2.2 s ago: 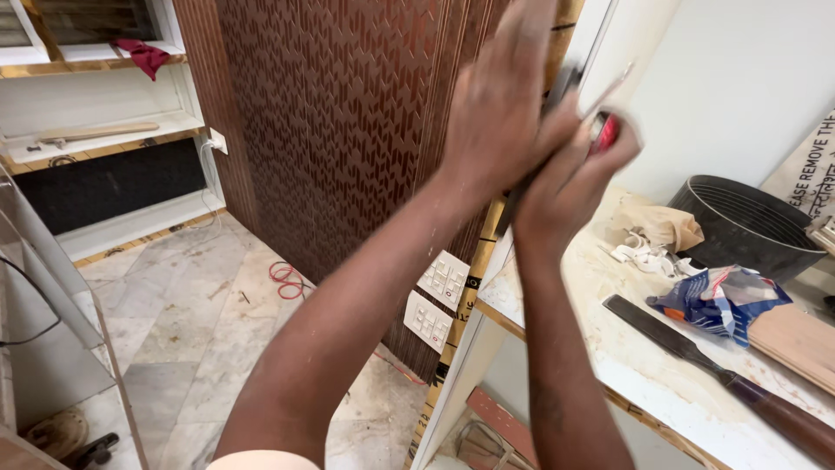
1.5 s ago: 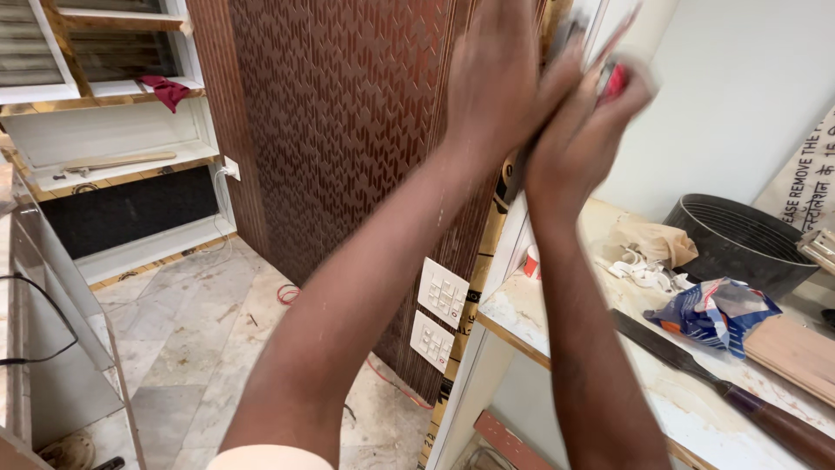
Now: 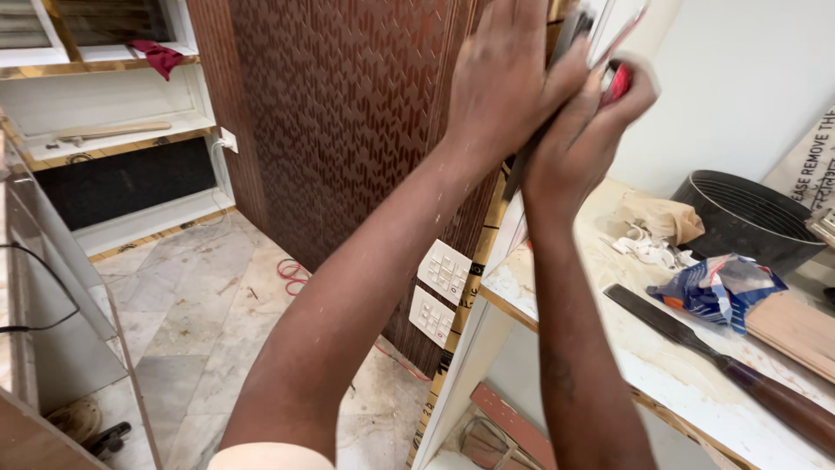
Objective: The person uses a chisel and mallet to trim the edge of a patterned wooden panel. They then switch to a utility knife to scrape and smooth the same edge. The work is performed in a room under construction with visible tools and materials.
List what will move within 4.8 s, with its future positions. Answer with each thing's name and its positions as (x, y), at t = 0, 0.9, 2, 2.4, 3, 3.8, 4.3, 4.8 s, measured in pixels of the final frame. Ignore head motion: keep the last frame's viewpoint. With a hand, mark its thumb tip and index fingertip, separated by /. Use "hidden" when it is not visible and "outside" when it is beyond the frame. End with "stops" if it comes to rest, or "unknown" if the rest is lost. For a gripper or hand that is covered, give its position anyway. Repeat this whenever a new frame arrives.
small black and red hand plane: (571, 81) (692, 333) (587, 40) (580, 61) (542, 152) (569, 84) (524, 199) (593, 1)
left hand: (587, 46)/outside (513, 228)/(487, 174) (596, 14)/outside (589, 34)/outside (544, 118)/(485, 34) (557, 76)/outside (530, 172)/(489, 88) unknown
right hand: (599, 80)/(621, 65) (759, 368)/(766, 327) (614, 19)/(643, 1) (606, 52)/(634, 35) (556, 157)/(576, 142) (589, 90)/(604, 73) (542, 201)/(562, 187) outside

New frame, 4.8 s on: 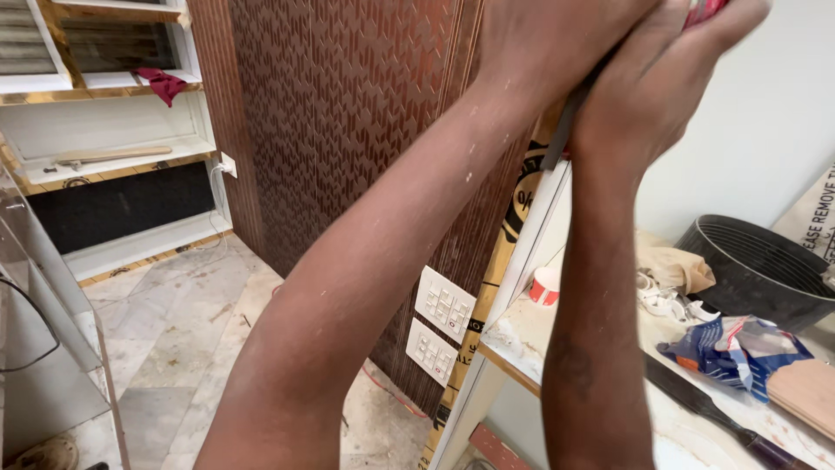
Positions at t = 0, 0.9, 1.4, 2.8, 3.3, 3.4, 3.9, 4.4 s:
small black and red hand plane: (600, 68) (561, 179) (527, 271) (535, 303) outside outside outside outside
right hand: (670, 18)/outside (585, 185)/(612, 167) (539, 274)/(564, 256) (571, 305)/(586, 281) outside outside outside outside

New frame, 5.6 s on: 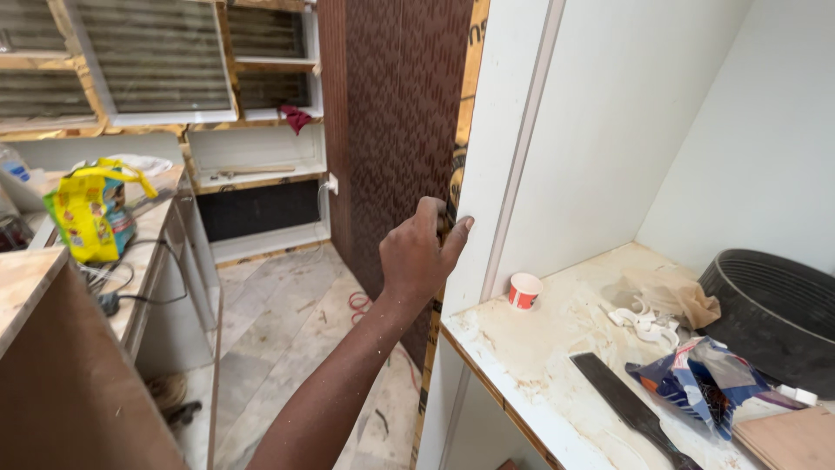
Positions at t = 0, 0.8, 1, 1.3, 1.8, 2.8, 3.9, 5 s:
small black and red hand plane: hidden (539, 103) outside outside (527, 35) (534, 84) (513, 96) (513, 92)
left hand: (469, 221)/(442, 211) (461, 27)/outside outside outside outside outside (529, 26)/(515, 10) (496, 95)/(495, 85)

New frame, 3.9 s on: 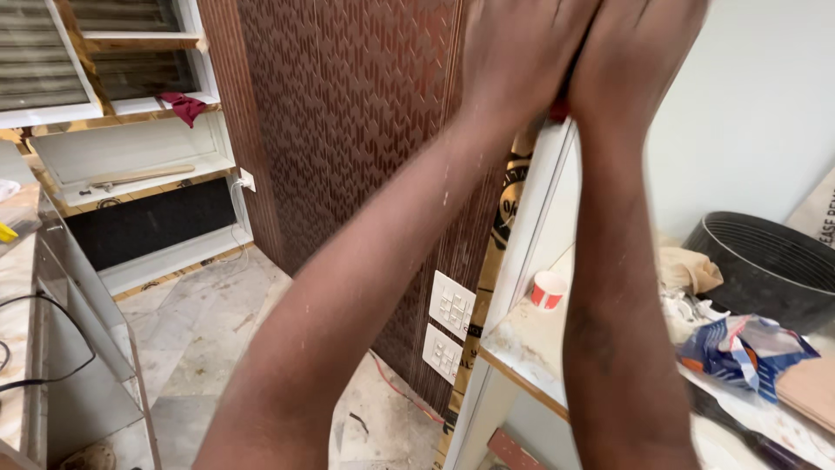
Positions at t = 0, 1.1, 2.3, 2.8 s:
small black and red hand plane: (561, 99) (569, 95) (548, 133) (514, 290)
left hand: (581, 11)/outside (553, 101)/(527, 84) (568, 85)/(525, 42) (502, 290)/(473, 241)
right hand: outside (592, 97)/(619, 77) unknown

